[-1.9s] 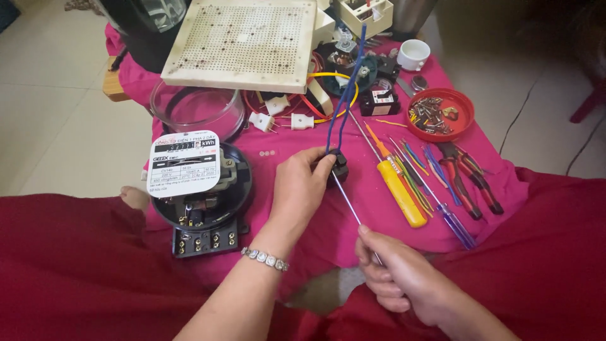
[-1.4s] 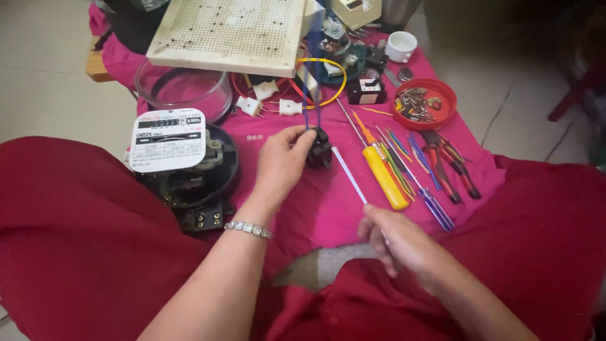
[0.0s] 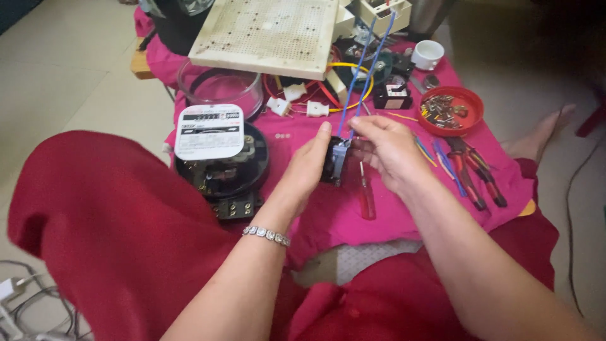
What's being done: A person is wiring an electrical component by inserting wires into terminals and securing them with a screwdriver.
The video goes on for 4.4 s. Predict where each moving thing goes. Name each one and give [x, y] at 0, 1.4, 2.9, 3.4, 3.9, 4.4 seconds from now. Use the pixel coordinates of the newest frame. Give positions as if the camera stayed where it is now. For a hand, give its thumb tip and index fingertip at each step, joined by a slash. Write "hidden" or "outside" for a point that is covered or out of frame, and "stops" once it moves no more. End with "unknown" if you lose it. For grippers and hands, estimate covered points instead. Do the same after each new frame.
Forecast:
black circuit breaker with blue wires: [336, 159] [325, 162] [323, 152] [318, 144] [322, 147] [326, 146]
red-handled screwdriver: [365, 186] [369, 189] [394, 210] [385, 215] [372, 214] [372, 215]
left hand: [332, 124]/[339, 146] [344, 161]/[323, 140] [334, 180]/[311, 134] [324, 159]/[309, 141] [301, 138]/[301, 141] [311, 138]/[307, 136]
right hand: [352, 120]/[352, 122] [370, 195]/[370, 185] [387, 221]/[384, 211] [385, 229]/[379, 213] [375, 223]/[368, 208] [375, 208]/[360, 203]

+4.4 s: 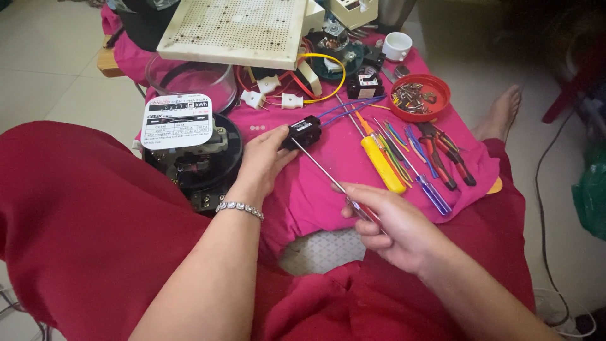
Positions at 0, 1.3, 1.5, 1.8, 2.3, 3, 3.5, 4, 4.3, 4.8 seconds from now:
red-handled screwdriver: [345, 192] [350, 197] [346, 197] [348, 201] [343, 200] [344, 204] [350, 202] [355, 202] [352, 202] [349, 201]
right hand: [350, 187]/[337, 185] [359, 192]/[346, 190] [349, 207]/[342, 192] [358, 199]/[338, 198] [350, 204]/[335, 207] [348, 212]/[337, 200] [342, 214]/[343, 184] [352, 214]/[347, 189] [353, 211]/[346, 189] [362, 201]/[344, 199]

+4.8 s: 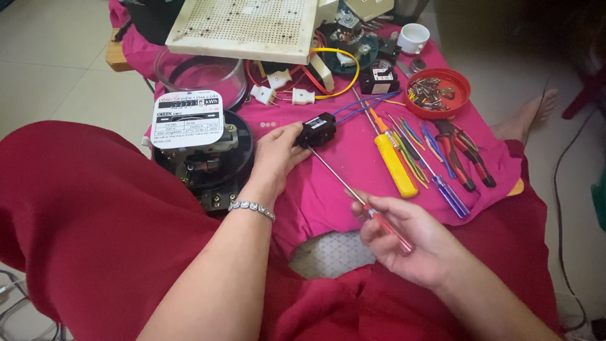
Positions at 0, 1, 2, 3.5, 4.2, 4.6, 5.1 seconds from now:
red-handled screwdriver: [362, 202] [361, 204] [363, 204] [359, 205] [380, 206] [384, 198] [365, 162]
left hand: [296, 126]/[304, 127] [297, 129]/[305, 129] [297, 129]/[305, 128] [304, 130]/[302, 126] [298, 125]/[297, 125] [292, 129]/[301, 136] [304, 136]/[306, 110]
right hand: [376, 203]/[357, 199] [361, 217]/[353, 191] [360, 213]/[353, 191] [360, 199]/[354, 195] [376, 211]/[375, 200] [379, 199]/[379, 193] [364, 155]/[367, 149]

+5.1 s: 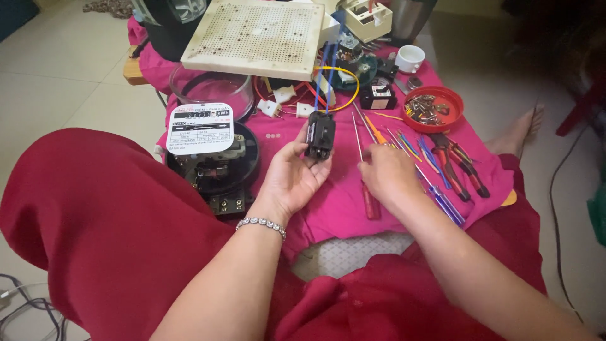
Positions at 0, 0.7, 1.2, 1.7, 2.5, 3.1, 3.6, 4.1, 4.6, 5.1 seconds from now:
black circuit breaker with blue wires: [320, 135] [338, 147] [338, 152] [344, 155] [351, 159] [351, 160] [352, 159] [352, 159] [349, 156] [360, 138]
short pale pink wire: [430, 161] [430, 161] [430, 161] [422, 154] [414, 162] [357, 200] [358, 197] [358, 195] [354, 193] [357, 181]
left hand: [306, 146]/[309, 121] [333, 145]/[325, 129] [337, 154]/[331, 138] [345, 152]/[337, 143] [343, 157]/[338, 138] [352, 157]/[341, 144] [352, 154]/[342, 143] [352, 155]/[342, 143] [350, 152]/[337, 140] [362, 146]/[341, 114]
right hand: [363, 165]/[365, 160] [350, 164]/[353, 143] [429, 168]/[432, 167] [423, 168]/[425, 167] [423, 173]/[418, 168] [360, 214]/[361, 209] [358, 209]/[363, 206] [359, 208]/[362, 205] [358, 209]/[358, 207] [355, 193]/[360, 190]

